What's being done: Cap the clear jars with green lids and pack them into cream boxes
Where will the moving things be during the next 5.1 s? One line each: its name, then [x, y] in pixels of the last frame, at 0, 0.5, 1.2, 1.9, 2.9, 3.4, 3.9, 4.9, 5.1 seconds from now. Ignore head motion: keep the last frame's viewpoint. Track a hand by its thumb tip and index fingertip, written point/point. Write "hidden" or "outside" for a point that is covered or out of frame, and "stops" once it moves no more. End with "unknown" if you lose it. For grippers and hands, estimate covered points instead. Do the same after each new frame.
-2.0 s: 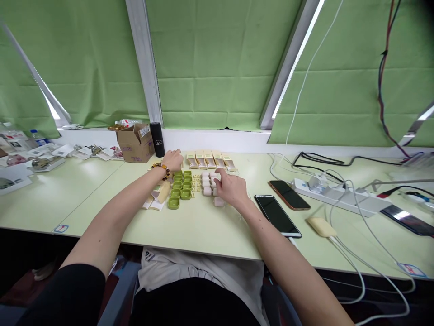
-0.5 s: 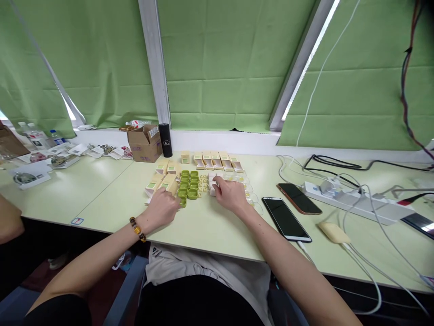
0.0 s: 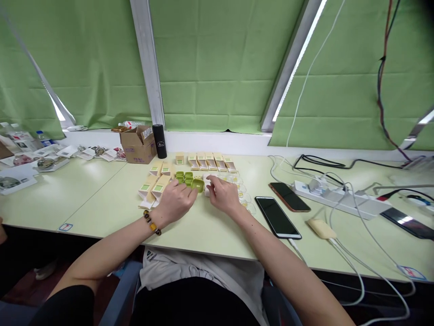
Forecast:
green plastic lid: [198, 186] [206, 180] [204, 182] [202, 182] [192, 172] [193, 172] [193, 172] [198, 177] [199, 178]
small cream plastic insert: hidden hidden hidden hidden hidden [198, 195] [205, 183] [204, 178] [203, 179]
left hand: [189, 189]/[189, 196] [198, 185]/[200, 188] [201, 180]/[200, 182] [196, 185]/[206, 180] [189, 172]/[193, 167] [190, 173]/[194, 167] [190, 172]/[193, 168] [196, 177]/[200, 171] [197, 178]/[200, 172]
right hand: [211, 186]/[207, 179] [209, 186]/[209, 174] [204, 189]/[207, 177] [204, 188]/[204, 175] [197, 196]/[198, 198] [200, 196]/[197, 198] [205, 179]/[210, 178] [206, 179]/[203, 177] [206, 179]/[202, 178]

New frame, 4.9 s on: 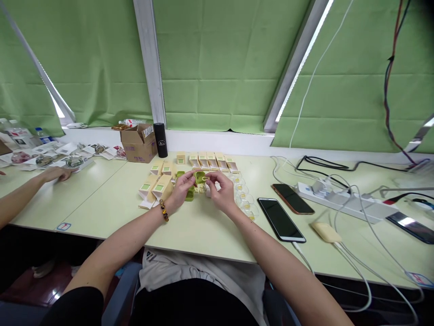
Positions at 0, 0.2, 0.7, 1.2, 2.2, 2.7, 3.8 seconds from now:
left hand: [197, 177]/[201, 171] [199, 179]/[202, 172] [201, 181]/[205, 174] [202, 182]/[206, 175] [202, 179]/[200, 170] [198, 178]/[197, 177] [196, 176]/[195, 178]

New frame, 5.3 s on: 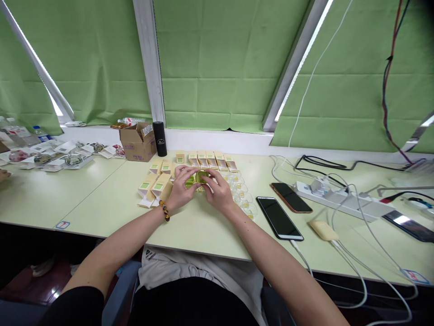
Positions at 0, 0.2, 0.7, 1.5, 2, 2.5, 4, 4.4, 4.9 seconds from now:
green plastic lid: [201, 177] [201, 176] [200, 177] [200, 176] [199, 175] [201, 176] [190, 169] stops
white rounded plastic piece: hidden hidden hidden hidden hidden hidden [219, 202] [215, 198] [208, 169]
left hand: [201, 182]/[202, 171] [201, 182]/[201, 171] [201, 182]/[201, 170] [201, 181]/[200, 170] [194, 173]/[194, 186] [195, 175]/[200, 189] [193, 171]/[192, 163] [194, 172]/[192, 163] [189, 169]/[188, 160]
right hand: [204, 184]/[198, 178] [205, 184]/[198, 178] [205, 184]/[199, 179] [204, 184]/[199, 175] [202, 185]/[201, 171] [203, 183]/[204, 168] [217, 193]/[217, 191] [220, 200]/[217, 196] [209, 171]/[208, 168]

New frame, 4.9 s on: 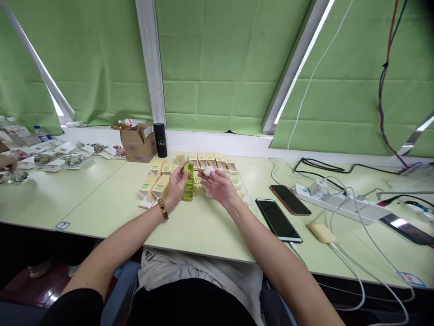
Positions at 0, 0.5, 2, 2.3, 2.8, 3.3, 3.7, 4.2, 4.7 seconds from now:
green plastic lid: [189, 168] [193, 172] [201, 177] [199, 177] [198, 176] [201, 178] [197, 179] stops
white rounded plastic piece: [208, 170] [206, 178] [207, 177] [207, 176] [207, 178] [207, 178] [203, 181] stops
left hand: [189, 171]/[188, 161] [192, 173]/[192, 166] [206, 186]/[202, 170] [203, 182]/[201, 170] [201, 182]/[201, 170] [203, 184]/[202, 173] [202, 184]/[202, 170] [202, 182]/[201, 181] [203, 182]/[204, 177]
right hand: [209, 172]/[208, 170] [202, 181]/[205, 172] [203, 178]/[205, 171] [205, 176]/[205, 174] [205, 177]/[204, 176] [204, 177]/[203, 178] [201, 178]/[199, 178] [200, 185]/[201, 174] [201, 185]/[198, 175]

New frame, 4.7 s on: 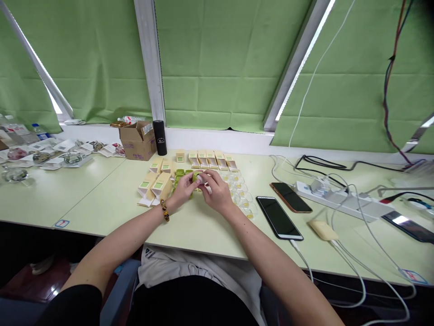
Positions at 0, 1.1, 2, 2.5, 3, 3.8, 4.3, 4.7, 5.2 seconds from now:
green plastic lid: [195, 177] [193, 180] [193, 180] hidden hidden [197, 176] [194, 173] [194, 172] [187, 167]
clear jar with yellow label: [249, 214] [249, 214] [249, 214] [249, 214] [249, 214] [249, 214] [249, 214] [246, 213] [204, 170]
left hand: [203, 180]/[204, 174] [201, 178]/[201, 172] [204, 178]/[205, 176] [197, 173]/[202, 181] [199, 175]/[201, 168] [201, 181]/[199, 170] [200, 179]/[194, 169] [200, 177]/[194, 169] [185, 165]/[187, 166]
right hand: [201, 183]/[198, 173] [202, 183]/[196, 174] [201, 184]/[194, 172] [198, 184]/[199, 172] [200, 179]/[205, 165] [204, 176]/[210, 164] [245, 196]/[241, 199] [253, 207]/[248, 211] [204, 166]/[208, 170]

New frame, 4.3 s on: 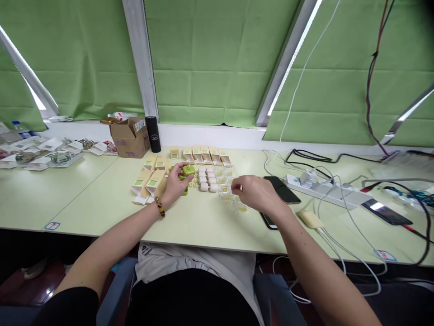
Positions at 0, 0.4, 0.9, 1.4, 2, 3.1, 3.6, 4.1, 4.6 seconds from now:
green plastic lid: [189, 169] [188, 169] [181, 163] [183, 165] [181, 163] [184, 163] [187, 164] [190, 167] [192, 167]
clear jar with yellow label: [241, 207] [239, 206] [198, 166] [196, 166] [194, 167] [201, 167] [199, 167] [197, 170] [195, 170]
left hand: [194, 175]/[188, 165] [194, 174]/[188, 165] [180, 162]/[181, 163] [181, 164]/[183, 162] [177, 164]/[181, 163] [187, 167]/[182, 160] [190, 169]/[187, 156] [194, 172]/[192, 159] [192, 173]/[188, 157]
right hand: [239, 190]/[235, 194] [246, 200]/[242, 205] [199, 162]/[202, 166] [201, 164]/[202, 162] [197, 176]/[194, 166] [199, 171]/[206, 160] [198, 169]/[203, 160] stops

